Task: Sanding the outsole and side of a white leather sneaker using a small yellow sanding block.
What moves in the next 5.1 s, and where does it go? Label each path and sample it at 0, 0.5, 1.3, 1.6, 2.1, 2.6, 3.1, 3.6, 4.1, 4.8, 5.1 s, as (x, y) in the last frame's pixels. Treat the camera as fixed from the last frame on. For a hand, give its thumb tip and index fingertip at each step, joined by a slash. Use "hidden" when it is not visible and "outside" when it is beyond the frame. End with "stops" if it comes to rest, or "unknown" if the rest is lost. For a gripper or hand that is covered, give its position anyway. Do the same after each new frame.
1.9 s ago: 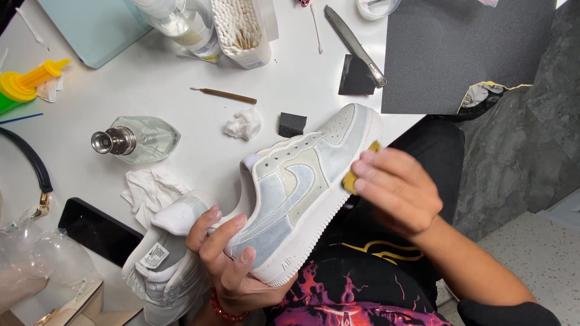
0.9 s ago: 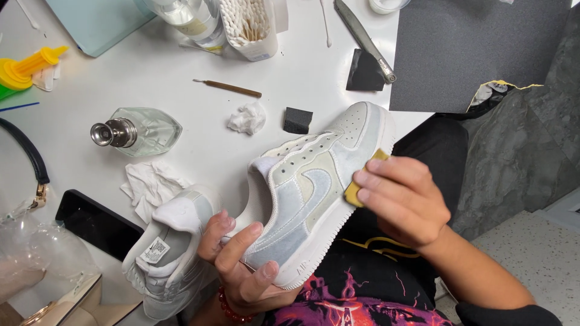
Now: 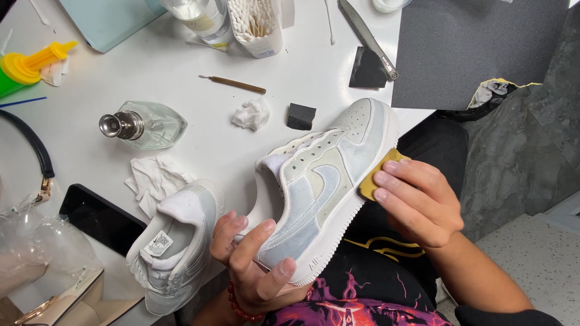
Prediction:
small yellow-backed sandpaper piece: (380, 175) (376, 176) (387, 178) (380, 179) (372, 194) (396, 187) (377, 190) (378, 193) (388, 193) (402, 193) (408, 193)
left hand: (322, 257)/(292, 259) (322, 257)/(298, 260) (323, 254)/(295, 260) (325, 257)/(300, 262) (327, 257)/(298, 263) (319, 266)/(284, 273) (318, 291)/(294, 280) (322, 289)/(302, 282) (319, 289)/(296, 283) (316, 278)/(290, 284) (333, 277)/(299, 282)
right hand: (380, 189)/(380, 184) (373, 195)/(371, 189) (379, 197)/(381, 193) (370, 203)/(369, 193) (361, 215)/(361, 210) (383, 216)/(384, 205) (366, 214)/(365, 205) (368, 217)/(370, 206) (389, 228)/(386, 211) (364, 257)/(343, 233) (404, 203)/(414, 197)

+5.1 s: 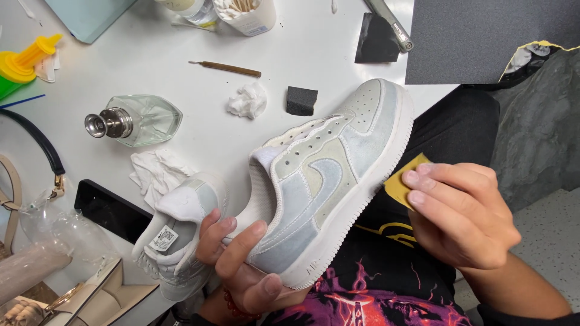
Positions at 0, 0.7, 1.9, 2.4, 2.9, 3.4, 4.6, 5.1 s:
white and pale blue unlaced sneaker: (324, 183) (331, 186) (339, 189) (332, 185) (332, 189) (333, 186) stops
small yellow-backed sandpaper piece: (407, 180) (370, 190) (379, 195) (360, 217) (390, 170) (381, 180) (382, 181) (421, 114)
left hand: (325, 267)/(277, 275) (326, 266)/(307, 277) (335, 265)/(313, 283) (334, 252)/(297, 259) (325, 245)/(290, 248) (327, 242)/(287, 271) (315, 248)/(286, 258) (318, 249)/(293, 263)
right hand: (404, 191)/(412, 185) (363, 212)/(363, 206) (371, 228)/(371, 216) (363, 243)/(355, 233) (381, 193)/(377, 184) (381, 196)/(377, 190) (378, 198)/(377, 192) (428, 129)/(423, 116)

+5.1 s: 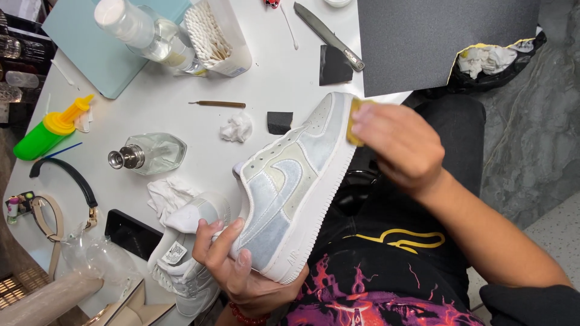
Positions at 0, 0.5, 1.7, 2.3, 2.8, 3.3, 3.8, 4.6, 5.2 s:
white and pale blue unlaced sneaker: (290, 187) (292, 187) (290, 190) (291, 188) (289, 188) (290, 187) (291, 185) (293, 202) (293, 215)
small yellow-backed sandpaper piece: (356, 121) (350, 134) (353, 132) (387, 115) (391, 118) (396, 117) (422, 149) (467, 251) (410, 214)
left hand: (295, 248)/(249, 246) (295, 250)/(250, 243) (291, 254)/(243, 247) (288, 251)/(247, 240) (287, 251)/(242, 241) (288, 249)/(244, 241) (291, 245)/(245, 240) (291, 254)/(254, 260) (298, 256)/(255, 267)
right hand: (367, 133)/(356, 123) (356, 145)/(347, 137) (366, 141)/(348, 137) (399, 107)/(386, 106) (401, 111)/(391, 113) (405, 111)/(392, 111) (433, 144)/(424, 140) (482, 230)/(480, 242) (421, 218)/(417, 213)

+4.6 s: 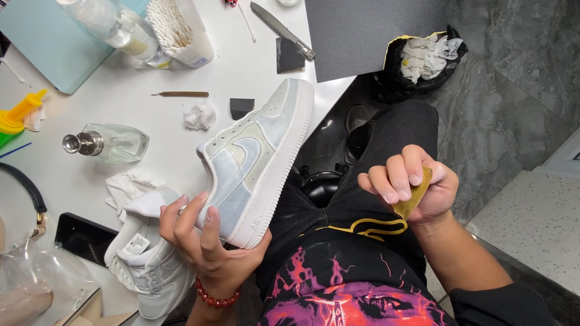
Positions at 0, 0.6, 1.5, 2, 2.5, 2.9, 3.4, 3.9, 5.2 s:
white and pale blue unlaced sneaker: (256, 163) (255, 172) (243, 178) (238, 175) (243, 172) (240, 170) (239, 173) (239, 173) (245, 176)
small yellow-backed sandpaper piece: (413, 194) (361, 165) (291, 152) (285, 180) (280, 187) (296, 147) (282, 169) (284, 163) (293, 170)
left hand: (259, 221)/(216, 207) (265, 221)/(216, 211) (268, 228)/(215, 219) (275, 217)/(163, 254) (277, 213)/(185, 249) (279, 217)/(150, 253) (275, 208)/(155, 260) (281, 211)/(168, 256) (226, 252)/(190, 260)
right hand: (423, 174)/(422, 183) (371, 167)/(366, 163) (296, 161)/(286, 155) (289, 188)/(283, 179) (281, 195)/(278, 190) (305, 158)/(294, 152) (286, 178)/(276, 175) (294, 174)/(285, 168) (290, 196)/(288, 188)

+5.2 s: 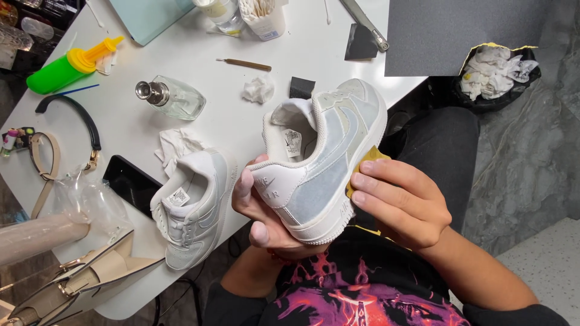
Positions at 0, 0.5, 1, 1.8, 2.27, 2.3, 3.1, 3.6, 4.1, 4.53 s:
white and pale blue unlaced sneaker: (318, 162) (324, 166) (329, 165) (329, 165) (327, 166) (326, 165) (324, 163) (328, 165) (331, 162) (334, 170)
small yellow-backed sandpaper piece: (366, 167) (362, 179) (363, 180) (369, 179) (355, 206) (360, 193) (366, 181) (354, 204) (370, 162) (372, 163)
left hand: (282, 233)/(251, 233) (318, 200)/(251, 232) (323, 198)/(237, 228) (335, 195)/(240, 237) (323, 215)/(232, 233) (320, 216)/(228, 233) (304, 217)/(222, 229) (326, 204)/(242, 229) (351, 214)/(240, 236) (351, 209)/(240, 234)
right hand: (356, 192)/(359, 184) (360, 203)/(361, 194) (366, 202)/(362, 193) (367, 205)/(366, 195) (361, 229)/(358, 219) (363, 220)/(360, 209) (363, 213)/(354, 206) (353, 240)/(350, 230) (372, 182)/(366, 178) (377, 175)/(376, 169)

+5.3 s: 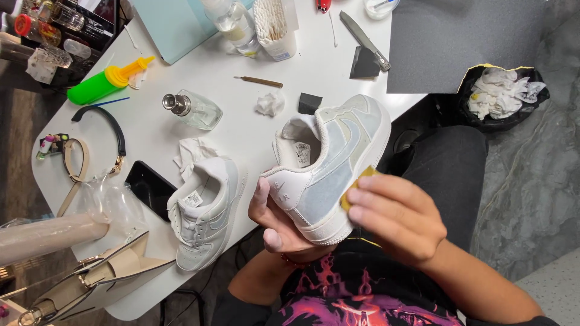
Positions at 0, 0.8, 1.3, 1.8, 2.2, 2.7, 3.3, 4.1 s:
white and pale blue unlaced sneaker: (327, 169) (338, 172) (344, 182) (324, 186) (326, 187) (329, 186) (331, 185) (331, 179)
small yellow-backed sandpaper piece: (358, 187) (363, 208) (364, 233) (380, 210) (367, 219) (377, 211) (388, 201) (379, 212)
left hand: (336, 214)/(269, 237) (354, 230)/(291, 242) (371, 231)/(312, 247) (367, 225)/(294, 252) (369, 224)/(286, 253) (373, 231)/(310, 254) (373, 227)/(305, 256) (358, 244)/(310, 260)
right hand: (347, 205)/(353, 198) (359, 238)/(354, 227) (353, 267)/(347, 254) (372, 231)/(367, 227) (380, 220)/(381, 220) (364, 235)/(366, 235) (383, 215)/(386, 218) (365, 248)/(370, 246)

